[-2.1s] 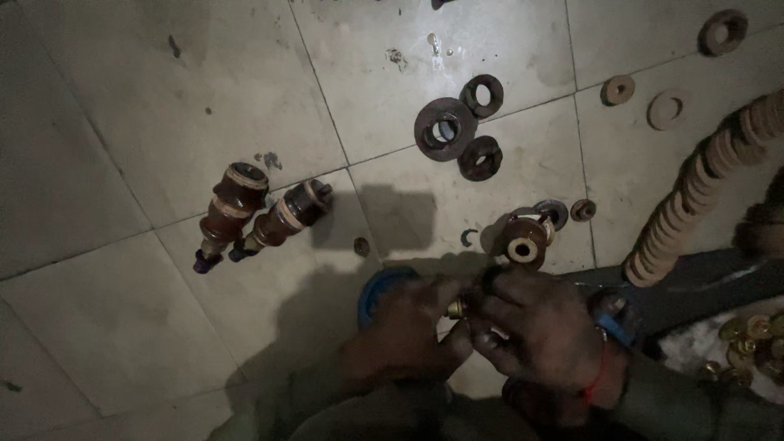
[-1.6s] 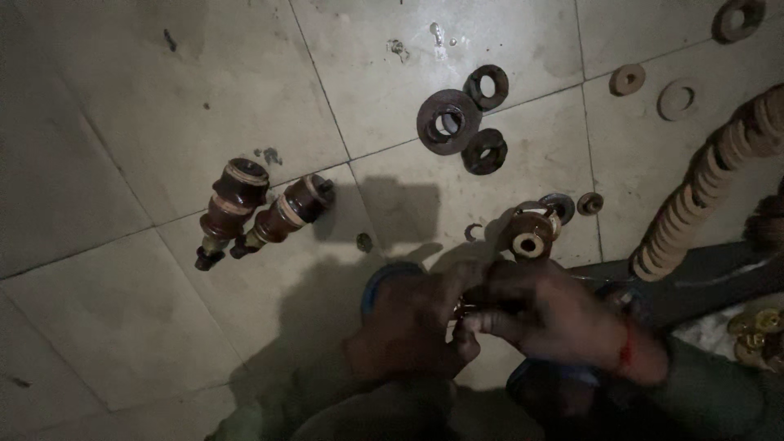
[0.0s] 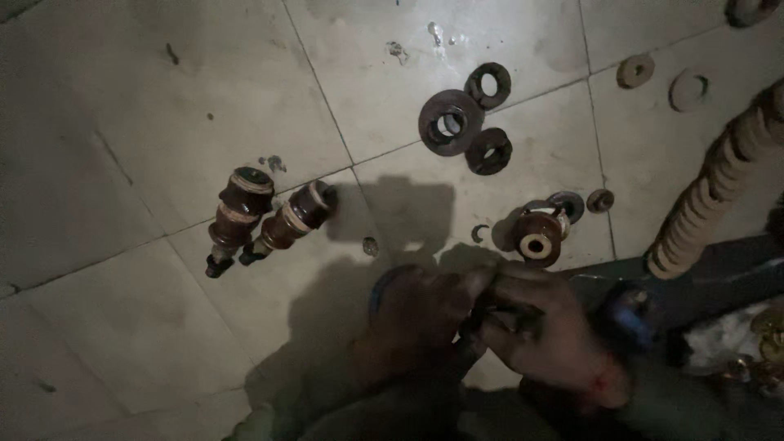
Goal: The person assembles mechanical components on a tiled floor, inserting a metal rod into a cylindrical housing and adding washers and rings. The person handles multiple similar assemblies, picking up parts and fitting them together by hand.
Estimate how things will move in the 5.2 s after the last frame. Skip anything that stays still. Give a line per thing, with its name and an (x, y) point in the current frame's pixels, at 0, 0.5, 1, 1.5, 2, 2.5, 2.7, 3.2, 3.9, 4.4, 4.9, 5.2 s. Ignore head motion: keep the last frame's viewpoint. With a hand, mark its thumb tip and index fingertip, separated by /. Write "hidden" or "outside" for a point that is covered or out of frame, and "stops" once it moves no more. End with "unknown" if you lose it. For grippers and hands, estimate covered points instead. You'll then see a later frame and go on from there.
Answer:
threaded metal rod with brass fitting: (480, 314) (472, 308) (480, 303) (475, 303) (466, 300) (469, 300) (474, 300) (465, 303) (467, 300) (468, 298) (461, 292) (460, 293)
left hand: (476, 337)/(489, 269) (481, 317)/(487, 296) (472, 316)/(481, 293) (458, 321)/(473, 281) (459, 319)/(462, 295) (459, 320)/(464, 280) (459, 321)/(468, 300) (453, 318)/(456, 272) (455, 320)/(458, 275) (460, 323)/(453, 285) (444, 314)/(440, 290) (442, 305)/(445, 280)
right hand: (483, 324)/(472, 300) (483, 319)/(472, 298) (474, 319)/(461, 287) (477, 314)/(463, 294) (467, 310)/(459, 296) (471, 313)/(459, 295) (471, 313)/(469, 290) (486, 315)/(460, 301) (465, 314)/(465, 299) (461, 316)/(465, 294) (457, 305)/(451, 285) (465, 299)/(460, 290)

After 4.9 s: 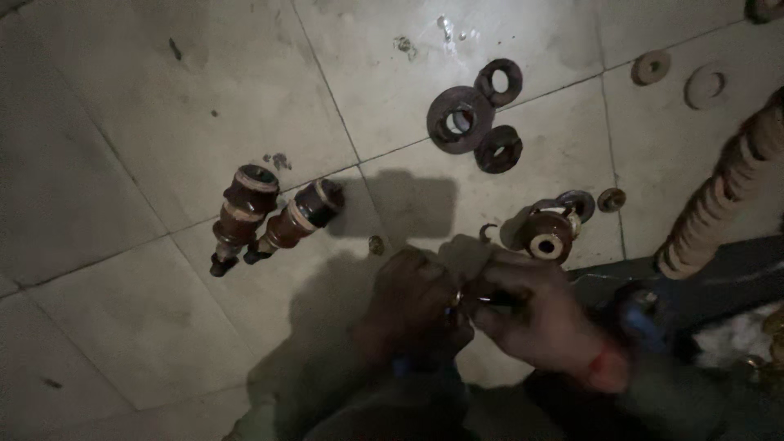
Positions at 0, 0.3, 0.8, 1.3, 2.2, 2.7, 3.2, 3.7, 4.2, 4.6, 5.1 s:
threaded metal rod with brass fitting: (475, 298) (475, 299) (480, 297) (489, 298) (490, 303) (488, 305) (482, 305) (490, 303) (477, 303) (475, 302) (484, 309)
left hand: (457, 318)/(453, 294) (456, 311)/(461, 286) (466, 312)/(474, 284) (472, 318)/(480, 295) (477, 319)/(481, 283) (474, 326)/(471, 296) (471, 328)/(474, 291) (473, 328)/(478, 281) (460, 320)/(466, 291) (463, 327)/(467, 302) (463, 314)/(469, 298)
right hand: (473, 312)/(467, 292) (481, 305)/(475, 295) (483, 304)/(477, 296) (485, 312)/(487, 294) (499, 310)/(485, 295) (493, 313)/(488, 304) (482, 320)/(478, 293) (477, 318)/(474, 298) (490, 312)/(476, 289) (481, 316)/(473, 298) (484, 319)/(484, 303)

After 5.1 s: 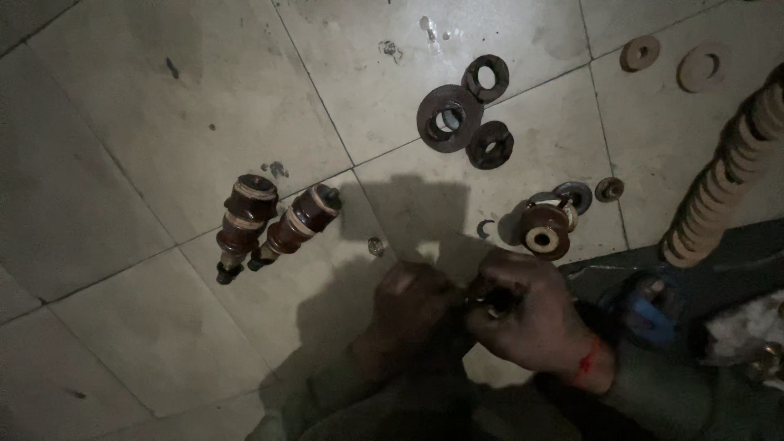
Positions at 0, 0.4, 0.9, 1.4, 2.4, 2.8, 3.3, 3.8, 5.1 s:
left hand: (459, 308)/(463, 292) (465, 323)/(469, 275) (466, 310)/(450, 276) (458, 315)/(455, 282) (466, 318)/(459, 283) (465, 329)/(448, 314) (466, 323)/(462, 309) (465, 319)/(462, 299) (461, 338)/(468, 315)
right hand: (477, 311)/(476, 295) (484, 318)/(479, 284) (468, 320)/(466, 286) (468, 308)/(466, 299) (486, 309)/(489, 284) (472, 320)/(466, 288) (476, 313)/(471, 282) (481, 324)/(472, 271) (489, 332)/(479, 306)

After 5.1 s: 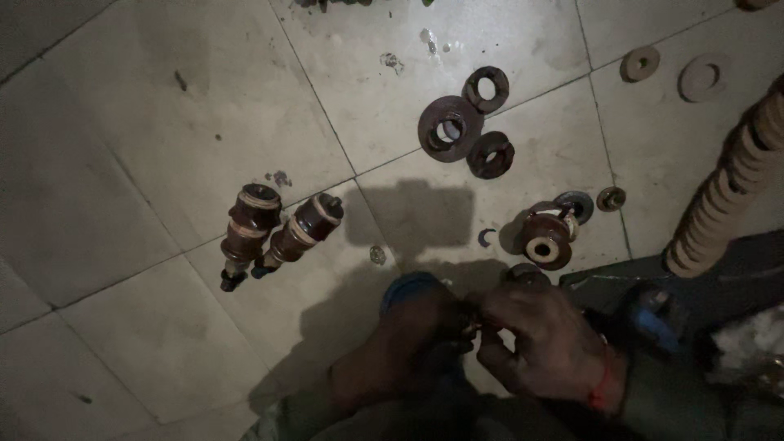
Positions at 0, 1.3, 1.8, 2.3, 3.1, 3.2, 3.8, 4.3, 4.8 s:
threaded metal rod with brass fitting: (479, 326) (481, 361) (488, 343) (491, 377) (359, 272) (343, 259) (523, 420) (473, 263) (459, 237)
left hand: (458, 353)/(465, 330) (466, 367)/(477, 350) (454, 342)/(468, 329) (447, 361)/(459, 345) (356, 306)/(370, 268) (321, 295)/(330, 264) (449, 403)/(441, 384) (425, 319)/(435, 299) (461, 299)/(444, 274)
right hand: (487, 346)/(477, 320) (486, 377)/(471, 354) (510, 371)/(487, 308) (546, 391)/(547, 375) (650, 402)/(658, 363) (679, 420)/(689, 368) (620, 415)/(603, 359) (633, 327)/(615, 333) (663, 69)/(660, 24)

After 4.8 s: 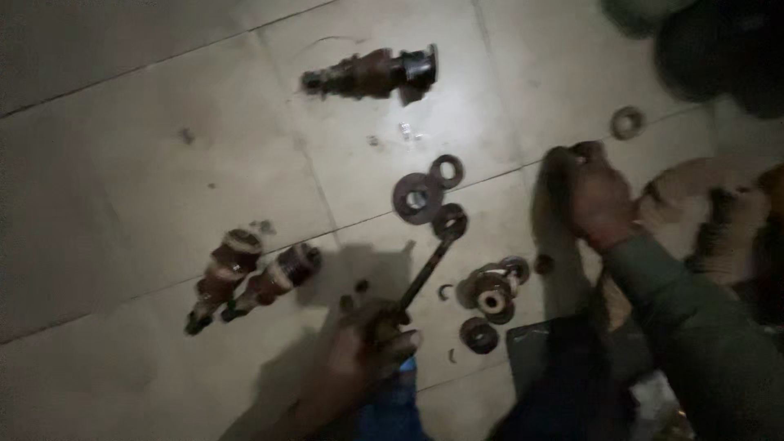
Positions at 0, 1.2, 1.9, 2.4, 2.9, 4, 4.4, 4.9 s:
threaded metal rod with brass fitting: (416, 284) (419, 310) (406, 263) (398, 270) (439, 299) (414, 269) (422, 276) (432, 272)
brown ceramic insulator housing: (494, 295) (494, 295) (494, 295) (486, 298) (479, 223) (393, 304) (401, 316) (404, 308)
left hand: (416, 337)/(403, 316) (426, 314)/(426, 309) (381, 316)/(381, 289) (382, 304)/(380, 301) (432, 351)/(416, 339) (389, 301)/(404, 297) (396, 304)/(419, 313) (410, 308)/(430, 304)
right hand: (557, 174)/(553, 145) (419, 231)/(415, 217) (417, 396)/(421, 370) (494, 335)/(495, 274) (516, 230)/(473, 214) (534, 286)/(533, 254) (630, 291)/(632, 259) (625, 313)/(633, 280)

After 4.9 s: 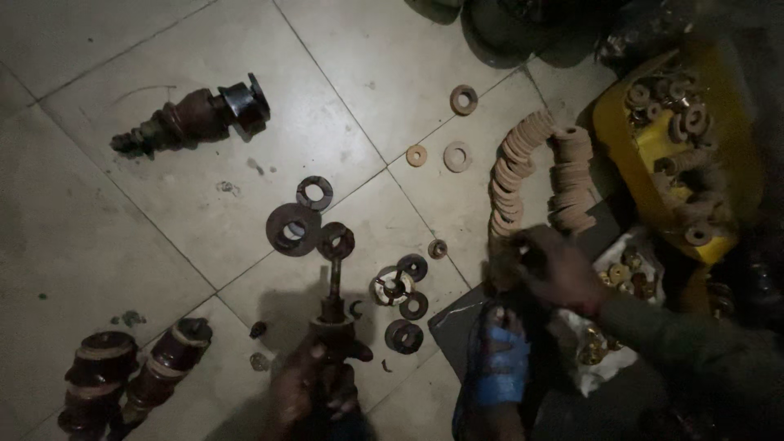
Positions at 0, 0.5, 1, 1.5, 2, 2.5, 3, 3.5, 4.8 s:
threaded metal rod with brass fitting: (333, 296) (321, 319) (334, 297) (327, 308) (339, 314) (367, 313) (381, 317) (378, 331) (344, 289)
brown ceramic insulator housing: (332, 337) (318, 358) (331, 332) (322, 349) (331, 355) (350, 345) (356, 354) (344, 369) (320, 336)
wide tan cork ring: (457, 156) (457, 156) (457, 156) (457, 156) (452, 158) (397, 254) (364, 332) (363, 348) (327, 316)
left hand: (318, 343)/(344, 328) (314, 379)/(331, 347) (329, 349)/(346, 326) (323, 365)/(338, 335) (336, 375)/(349, 343) (350, 368)/(359, 344) (348, 369)/(363, 357) (350, 401)/(355, 345) (345, 354)/(291, 307)
right hand: (515, 269)/(513, 237) (513, 206)/(524, 195) (478, 281)/(497, 271) (581, 346)/(577, 342) (445, 174)/(453, 154) (406, 260)/(399, 222) (370, 356)/(350, 271) (371, 370)/(355, 298) (337, 330)/(321, 304)

